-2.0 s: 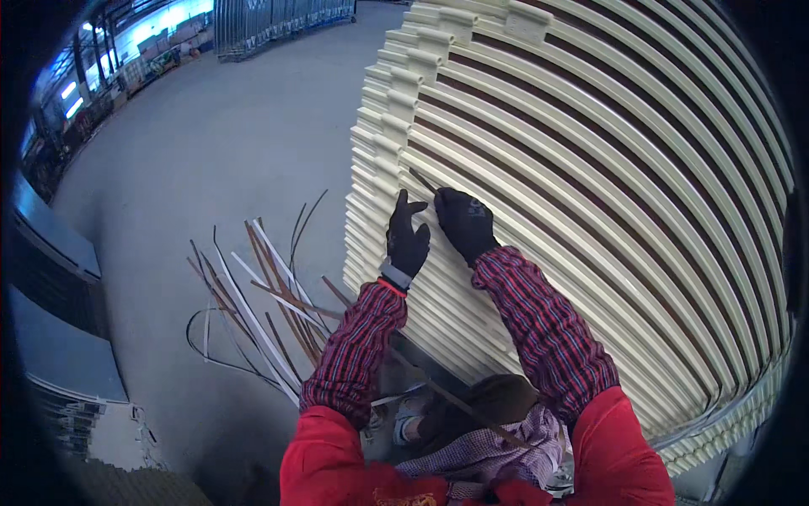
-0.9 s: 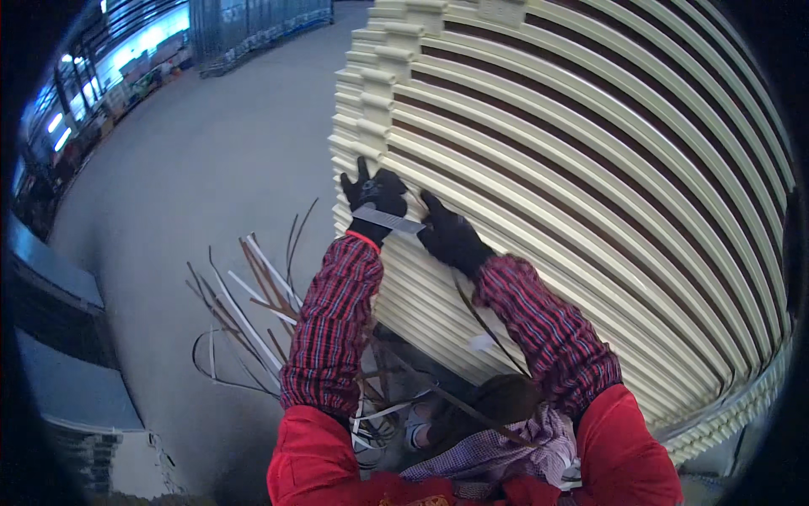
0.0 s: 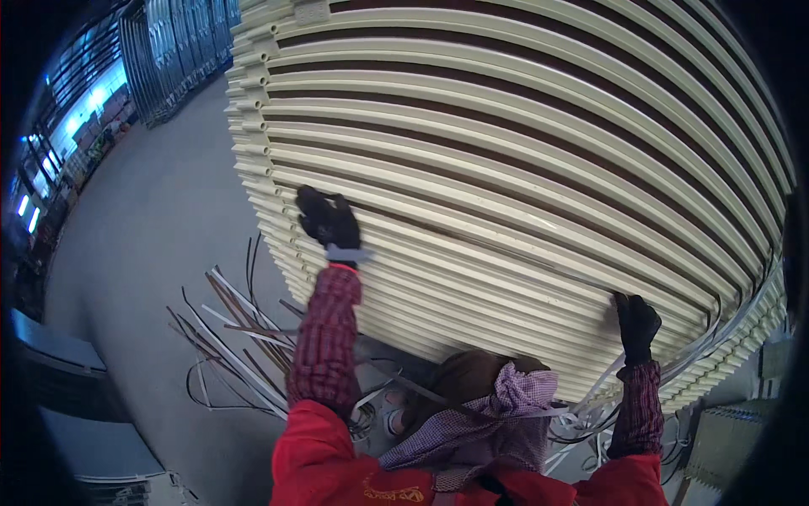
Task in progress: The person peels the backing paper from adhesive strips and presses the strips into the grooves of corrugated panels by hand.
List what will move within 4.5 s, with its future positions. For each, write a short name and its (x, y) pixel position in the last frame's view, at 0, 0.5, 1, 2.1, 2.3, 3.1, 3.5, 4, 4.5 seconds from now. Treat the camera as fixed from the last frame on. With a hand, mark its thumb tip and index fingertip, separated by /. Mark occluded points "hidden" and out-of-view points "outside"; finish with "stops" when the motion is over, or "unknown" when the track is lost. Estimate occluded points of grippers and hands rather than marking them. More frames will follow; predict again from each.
brown adhesive strip: (474, 238) (539, 254) (512, 250) (569, 230) (570, 231) (532, 240) hidden hidden hidden
brown adhesive strip: (423, 390) (423, 390) (423, 390) (423, 390) (423, 390) (423, 390) (431, 387) (474, 357) (519, 392)
white backing paper: hidden (602, 396) outside hidden hidden hidden hidden hidden hidden
left hand: (347, 196)/(310, 187) (598, 341)/(598, 311) (604, 363)/(604, 364) (642, 361)/(639, 354) (636, 366)/(635, 353) (503, 290)/(533, 271) (349, 279)/(348, 260) (454, 370)/(459, 349) (526, 400)/(529, 396)
right hand: (621, 296)/(628, 309) (618, 331)/(621, 336) outside (685, 327)/(682, 337) (685, 327)/(681, 338) (684, 346)/(694, 341) (493, 425)/(498, 409) (624, 436)/(623, 432) (573, 462)/(572, 448)

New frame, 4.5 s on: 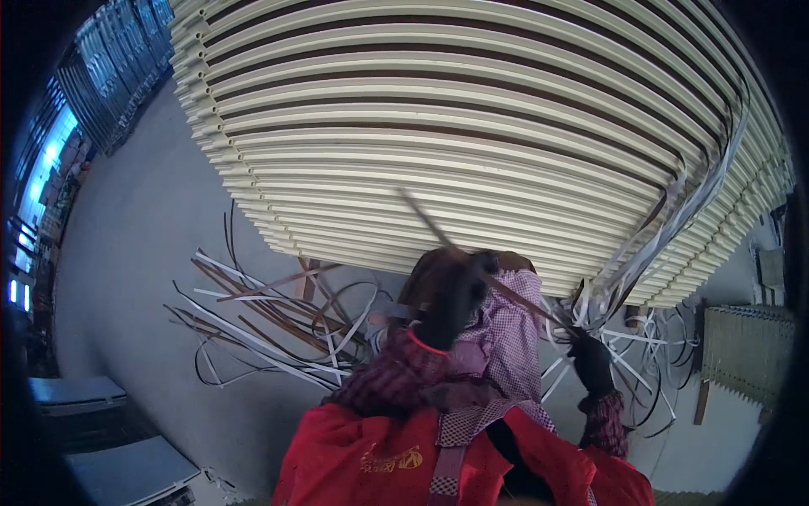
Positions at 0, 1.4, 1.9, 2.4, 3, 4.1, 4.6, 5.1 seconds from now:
brown adhesive strip: (499, 287) hidden (429, 258) (339, 189) (271, 148) (264, 152) (265, 149) (277, 152)
left hand: (491, 273)/(496, 271) (494, 310)/(497, 277) (358, 240)/(358, 225) (307, 191)/(310, 180) (274, 176)/(264, 170) (275, 178)/(271, 166) (272, 173)/(265, 156) (274, 169)/(252, 148)
right hand: (571, 351)/(567, 335) (498, 298)/(503, 292) (631, 328)/(633, 329) (364, 197)/(356, 183) (280, 154)/(284, 150) (272, 157)/(279, 153) (272, 155)/(279, 152) (303, 167)/(289, 146)

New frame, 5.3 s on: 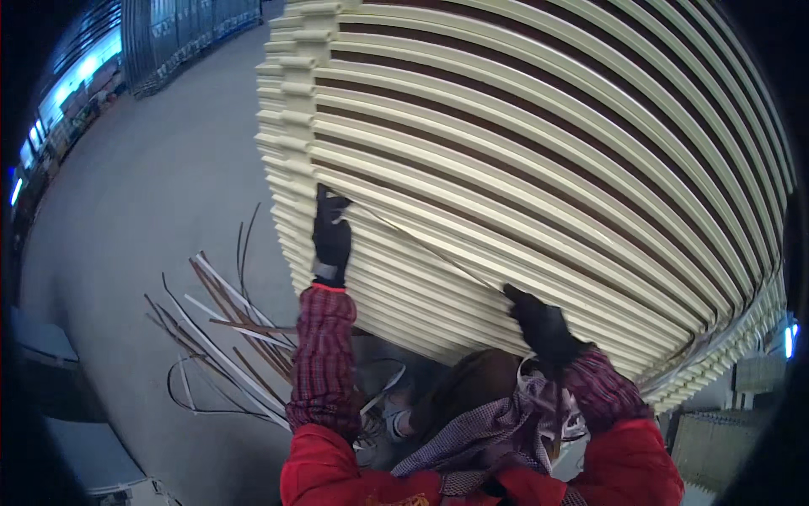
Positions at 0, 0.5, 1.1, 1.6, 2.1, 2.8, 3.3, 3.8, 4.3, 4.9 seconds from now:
brown adhesive strip: (436, 252) (502, 263) (559, 286) (573, 291) (557, 283) (571, 286) (572, 285) (582, 298) hidden hidden
white backing paper: hidden hidden (586, 383) outside (596, 498) hidden hidden hidden hidden hidden
left hand: (341, 222)/(321, 185) (422, 227)/(386, 211) (592, 346)/(596, 343) (626, 448)/(628, 440) (625, 430)/(627, 416) (583, 428)/(585, 410) (627, 403)/(642, 385) (563, 325)/(589, 310) (298, 367)/(281, 359) (357, 460)/(346, 457)
right hand: (518, 310)/(510, 289) (627, 323)/(628, 334) (627, 409)/(625, 406) (592, 500)/(593, 497) (649, 373)/(650, 366) (673, 351)/(674, 350) (674, 346)/(674, 350) (646, 395)/(666, 378) (503, 477)/(503, 478) (513, 448)/(513, 451)

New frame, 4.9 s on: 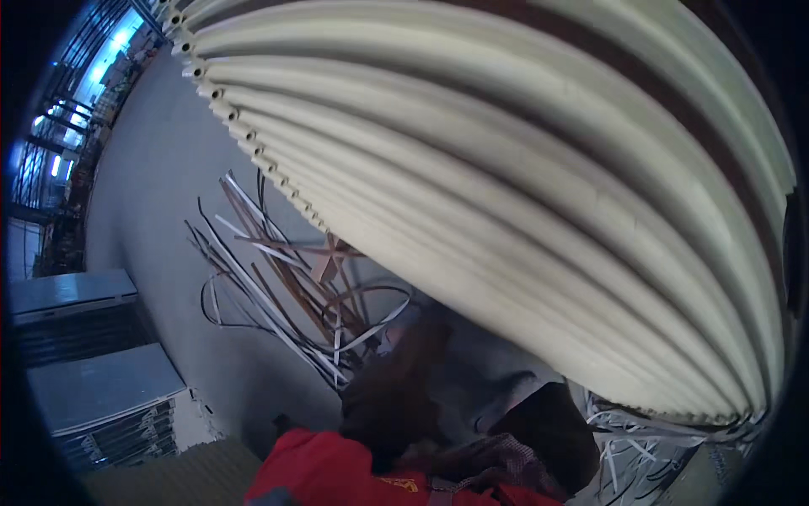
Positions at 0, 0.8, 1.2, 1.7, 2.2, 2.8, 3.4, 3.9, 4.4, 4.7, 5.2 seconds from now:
brown adhesive strip: hidden (364, 291) (364, 291) (364, 291) (334, 313) (293, 310) (310, 296) (465, 379) (431, 413) (446, 446) (436, 447)
left hand: (350, 390)/(344, 383) (349, 420)/(350, 412) (358, 378)/(357, 372) (389, 335)/(384, 324) (358, 366)/(354, 359) (323, 346)/(321, 340) (351, 353)/(364, 317) (338, 298)/(368, 288) (375, 344)/(377, 309) (417, 359)/(415, 325) (423, 399)/(424, 356)
right hand: (521, 418)/(521, 420) (488, 458)/(490, 458) (499, 468)/(501, 470) (505, 472)/(505, 476) (497, 458)/(497, 462) (542, 475)/(541, 478) (381, 387)/(380, 368) (665, 454)/(667, 451) (472, 393)/(466, 389) (404, 393)/(416, 382) (423, 390)/(429, 381)

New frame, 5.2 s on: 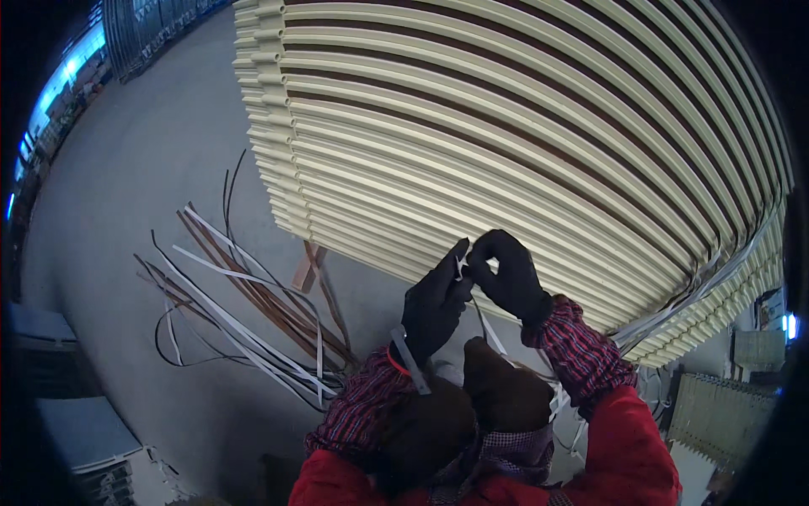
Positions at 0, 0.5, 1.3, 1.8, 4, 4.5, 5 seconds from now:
brown adhesive strip: (487, 329) (475, 324) (455, 263) (403, 206) (540, 207) (568, 214) (533, 203)
white backing paper: hidden hidden hidden (365, 243) (600, 297) (531, 439) (572, 473)
left hand: (467, 282)/(460, 245) (462, 281)/(459, 247) (333, 171)/(327, 159) (329, 147)/(321, 135) (565, 264)/(562, 273) (609, 391)/(603, 394) (594, 404)/(597, 388)
right hand: (468, 266)/(470, 258) (470, 266)/(469, 257) (379, 182)/(378, 165) (336, 128)/(338, 122) (606, 316)/(605, 311) (584, 480)/(586, 477) (604, 353)/(609, 323)

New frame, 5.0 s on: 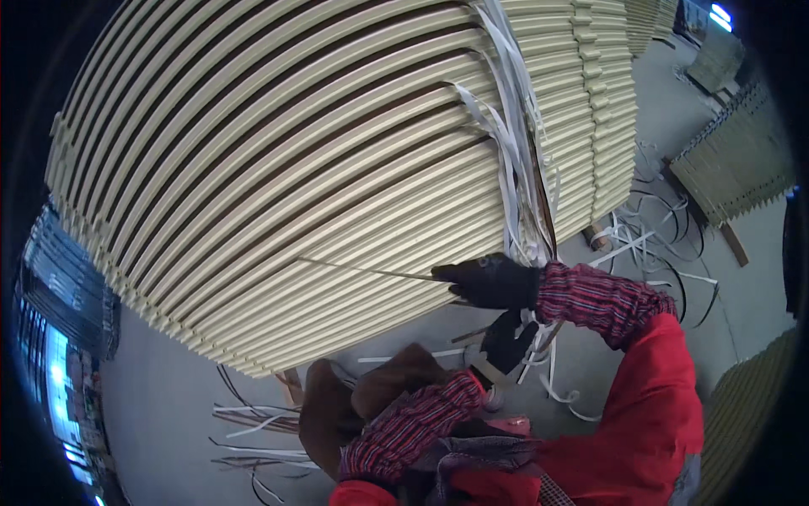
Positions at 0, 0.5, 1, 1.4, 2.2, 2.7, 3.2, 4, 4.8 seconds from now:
brown adhesive strip: (306, 259) (350, 230) (359, 227) (350, 233) hidden hidden hidden hidden hidden
brown adhesive strip: hidden hidden hidden hidden (342, 421) (264, 406) (333, 346) (306, 367) (323, 378)
left hand: (531, 326)/(524, 309) (510, 329)/(503, 309) (484, 284)/(479, 256) (351, 240)/(369, 226) (382, 427)/(369, 425) (271, 397)/(271, 385) (260, 382)/(258, 371) (272, 352)/(271, 341) (286, 366)/(278, 348)
right hand: (456, 297)/(440, 269) (500, 167)/(516, 166) (494, 162)/(513, 156) (521, 174)/(530, 148) (453, 286)/(446, 270) (332, 340)/(327, 332) (566, 183)/(562, 176) (352, 334)/(354, 328) (287, 361)/(281, 354)

